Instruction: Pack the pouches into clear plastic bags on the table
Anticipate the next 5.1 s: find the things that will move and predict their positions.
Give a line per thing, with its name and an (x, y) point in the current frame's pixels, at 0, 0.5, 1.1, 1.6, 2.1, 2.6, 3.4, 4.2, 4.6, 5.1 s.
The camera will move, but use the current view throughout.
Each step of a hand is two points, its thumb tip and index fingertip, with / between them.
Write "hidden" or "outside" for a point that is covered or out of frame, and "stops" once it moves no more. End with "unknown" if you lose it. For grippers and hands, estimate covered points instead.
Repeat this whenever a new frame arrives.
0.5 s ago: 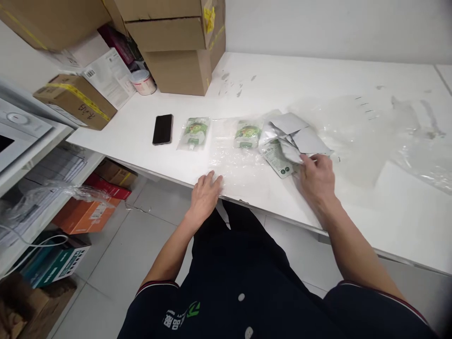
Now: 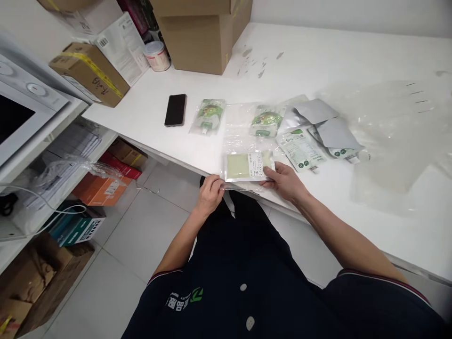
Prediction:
clear plastic bag: (246, 146) (245, 146) (247, 149) (243, 142) (242, 144) (237, 159) (235, 145) (237, 167) (241, 155) (244, 158)
silver pouch with pale green contents: (249, 167) (246, 169) (248, 170) (243, 151) (242, 153) (234, 170) (235, 145) (236, 169) (241, 159) (244, 161)
left hand: (225, 185)/(224, 184) (224, 183)/(229, 178) (221, 177)/(225, 176) (224, 133)/(225, 138) (222, 142)/(220, 137) (209, 162)/(220, 157) (217, 146)/(211, 141) (245, 151)/(231, 153) (241, 142)/(239, 127) (249, 140)/(244, 123)
right hand: (261, 166)/(262, 168) (261, 169)/(263, 172) (272, 184)/(264, 169) (265, 151)/(265, 158) (273, 170)/(265, 152) (261, 177)/(248, 168) (255, 145)/(265, 136) (254, 154)/(248, 151) (266, 140)/(266, 139) (257, 143)/(257, 128)

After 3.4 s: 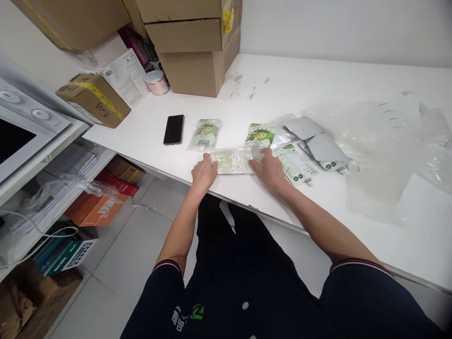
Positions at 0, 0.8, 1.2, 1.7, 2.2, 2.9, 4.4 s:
clear plastic bag: (232, 161) (237, 182) (241, 171) (246, 174) (235, 181) (222, 140) (223, 133)
silver pouch with pale green contents: (232, 161) (236, 185) (240, 175) (244, 177) (235, 184) (222, 142) (223, 133)
left hand: (215, 162)/(209, 157) (242, 167)/(229, 169) (238, 159)/(235, 144) (245, 158)/(240, 141) (231, 163)/(223, 159) (229, 156)/(227, 146) (233, 163)/(232, 156)
right hand: (252, 160)/(261, 152) (251, 169)/(245, 167) (262, 157)/(262, 155) (254, 160)/(253, 145) (241, 161)/(241, 161) (230, 131)/(234, 124) (262, 169)/(263, 172)

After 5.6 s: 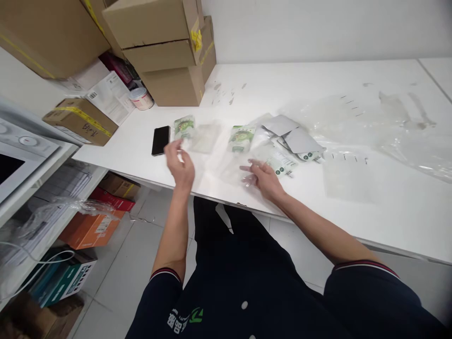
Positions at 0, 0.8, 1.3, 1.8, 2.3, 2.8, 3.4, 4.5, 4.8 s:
green and white spout pouch: (276, 158) (296, 162) (241, 175) (233, 182) (233, 184) (224, 168) (223, 166) stops
left hand: (188, 151)/(185, 140) (214, 205)/(226, 197) (214, 204)/(220, 200) (216, 203)/(225, 196) (217, 201)/(223, 198) (203, 165)/(206, 165) (201, 168)/(207, 158) (205, 160)/(202, 164) (204, 158)/(204, 158)
right hand: (249, 161)/(245, 160) (311, 172)/(310, 165) (264, 166)/(260, 164) (250, 178)/(247, 172) (256, 193)/(246, 178) (243, 161)/(242, 164) (243, 169)/(234, 158) (239, 164)/(244, 168) (236, 159)/(240, 159)

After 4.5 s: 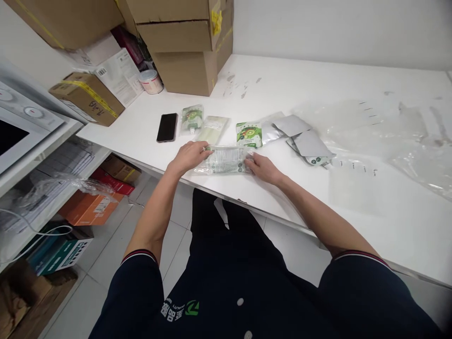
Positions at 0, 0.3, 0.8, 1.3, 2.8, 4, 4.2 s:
clear plastic bag: (225, 160) (226, 158) (216, 161) (227, 172) (215, 167) (200, 144) (201, 146)
green and white spout pouch: (227, 160) (228, 158) (223, 161) (231, 176) (215, 168) (200, 144) (201, 146)
clear plastic bag with black marks: (355, 126) (355, 126) (355, 126) (355, 126) (355, 126) (349, 125) (337, 115)
left hand: (210, 152)/(207, 157) (210, 150)/(209, 151) (220, 175)/(227, 167) (223, 176)/(223, 175) (208, 160)/(200, 154) (201, 152)/(198, 144) (215, 152)/(216, 146)
right hand: (245, 160)/(249, 166) (242, 155)/(246, 156) (236, 155)/(235, 148) (229, 155)/(236, 154) (220, 147)/(220, 150) (358, 121)/(355, 119) (373, 111)/(362, 113)

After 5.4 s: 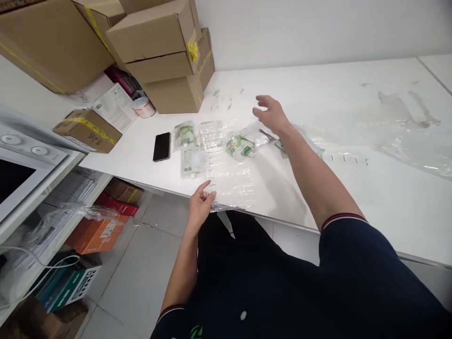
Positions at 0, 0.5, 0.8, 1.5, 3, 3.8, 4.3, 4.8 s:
clear plastic bag with black marks: (232, 165) (230, 170) (229, 171) (228, 170) (233, 167) (234, 173) (231, 168) (236, 187)
silver pouch with pale green contents: hidden (285, 119) (243, 177) (235, 187) (236, 177) (237, 176) (232, 168) (240, 188)
left hand: (217, 192)/(209, 180) (224, 213)/(213, 188) (220, 210)/(218, 197) (218, 206)/(222, 200) (219, 166)/(218, 161) (212, 173)/(216, 185) (220, 174)/(216, 176) (228, 173)/(224, 169)
right hand: (249, 114)/(253, 103) (298, 121)/(291, 120) (256, 175)/(259, 178) (257, 184)/(263, 189) (249, 170)/(256, 172) (257, 176)/(261, 182) (249, 165)/(253, 162) (242, 182)/(243, 177)

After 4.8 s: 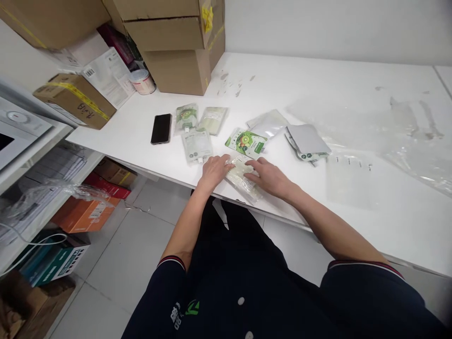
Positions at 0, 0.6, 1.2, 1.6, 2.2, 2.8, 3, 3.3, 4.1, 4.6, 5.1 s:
clear plastic bag with black marks: (242, 179) (245, 179) (249, 180) (247, 180) (231, 173) (217, 158) (221, 152) (226, 152) (237, 147) (237, 147) hidden
silver pouch with pale green contents: (242, 181) (246, 183) (249, 183) (247, 182) (231, 174) (217, 159) (221, 153) (226, 153) (237, 148) (237, 148) hidden
clear plastic bag: hidden hidden hidden hidden hidden (337, 117) (337, 117) (343, 122) (336, 86) (265, 141) (237, 136)
green kiwi-print spout pouch: (246, 143) (246, 143) (246, 143) (246, 143) (246, 143) (246, 143) (255, 136) (257, 140) stops
left hand: (231, 165)/(228, 159) (233, 163)/(227, 166) (232, 164)/(234, 158) (235, 164)/(231, 154) (219, 166)/(218, 161) (228, 173)/(223, 161) (226, 169)/(222, 157) (237, 169)/(232, 158) (262, 154)/(262, 152) (240, 160)/(235, 154) (218, 144)/(214, 139)
right hand: (246, 175)/(247, 170) (246, 179)/(247, 169) (249, 160)/(245, 153) (248, 163)/(245, 160) (233, 154)/(230, 153) (221, 146)/(224, 146) (243, 148)/(244, 145) (336, 145)/(348, 136) (351, 125)/(360, 135) (270, 159)/(260, 158) (265, 155)/(261, 148)

